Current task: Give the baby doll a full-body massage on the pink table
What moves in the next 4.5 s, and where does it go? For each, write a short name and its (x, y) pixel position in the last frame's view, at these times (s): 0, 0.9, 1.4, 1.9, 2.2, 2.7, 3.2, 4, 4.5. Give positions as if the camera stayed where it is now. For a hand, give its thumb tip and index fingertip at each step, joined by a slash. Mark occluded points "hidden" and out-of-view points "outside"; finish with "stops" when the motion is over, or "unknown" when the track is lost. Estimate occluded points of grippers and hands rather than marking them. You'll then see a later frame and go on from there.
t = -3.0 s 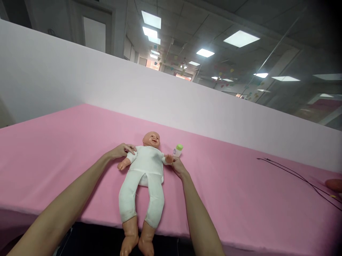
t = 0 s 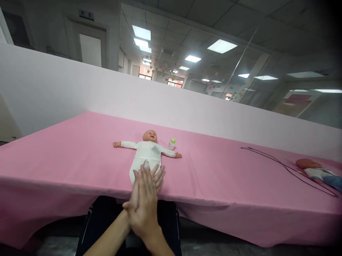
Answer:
left hand: (136, 171)/(153, 162) (154, 154)/(154, 148) (153, 148)/(150, 144) (147, 157)/(143, 150) (155, 151)/(151, 145) (145, 155)/(140, 149) (153, 148)/(148, 143) (154, 152)/(150, 146) (146, 155)/(140, 149)

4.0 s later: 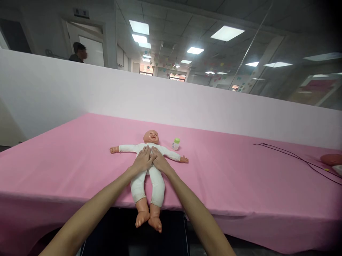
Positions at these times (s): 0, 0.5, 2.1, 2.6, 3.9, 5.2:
left hand: (155, 155)/(150, 148) (146, 159)/(140, 152) (131, 215)/(134, 205) (141, 153)/(142, 153) (135, 173)/(137, 169) (126, 211)/(128, 201)

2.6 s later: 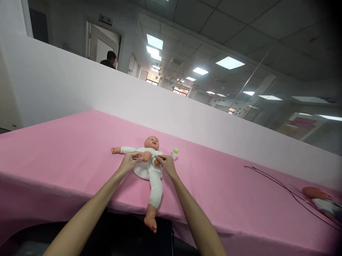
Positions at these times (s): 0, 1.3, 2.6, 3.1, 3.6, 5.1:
left hand: (145, 157)/(145, 157) (138, 175)/(138, 172) (124, 210)/(125, 202) (146, 156)/(146, 158) (124, 206)/(125, 198) (147, 158)/(147, 160)
right hand: (157, 154)/(161, 163) (172, 150)/(172, 155) (178, 150)/(176, 152) (156, 159)/(158, 166) unknown

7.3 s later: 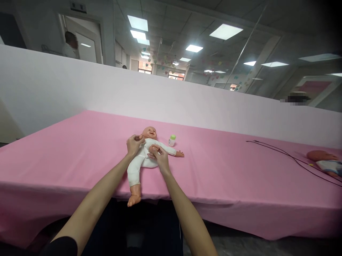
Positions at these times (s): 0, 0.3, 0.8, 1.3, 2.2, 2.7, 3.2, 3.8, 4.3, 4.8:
left hand: (144, 138)/(141, 138) (131, 136)/(131, 140) (144, 143)/(143, 140) (126, 135)/(128, 139) unknown
right hand: (153, 146)/(153, 145) (164, 168)/(164, 162) (155, 156)/(156, 151) (161, 190)/(162, 183) (158, 195)/(159, 187) (148, 150)/(148, 148) (158, 200)/(159, 191) (148, 160)/(149, 154) (176, 207)/(166, 201) (207, 205)/(188, 198)

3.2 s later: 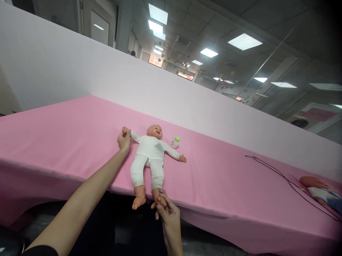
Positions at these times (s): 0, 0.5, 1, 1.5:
left hand: (130, 130)/(130, 135) (147, 141)/(146, 141) (126, 131)/(126, 134) unknown
right hand: (158, 205)/(159, 195) (153, 161)/(154, 155) (175, 215)/(165, 206) (208, 219)/(188, 207)

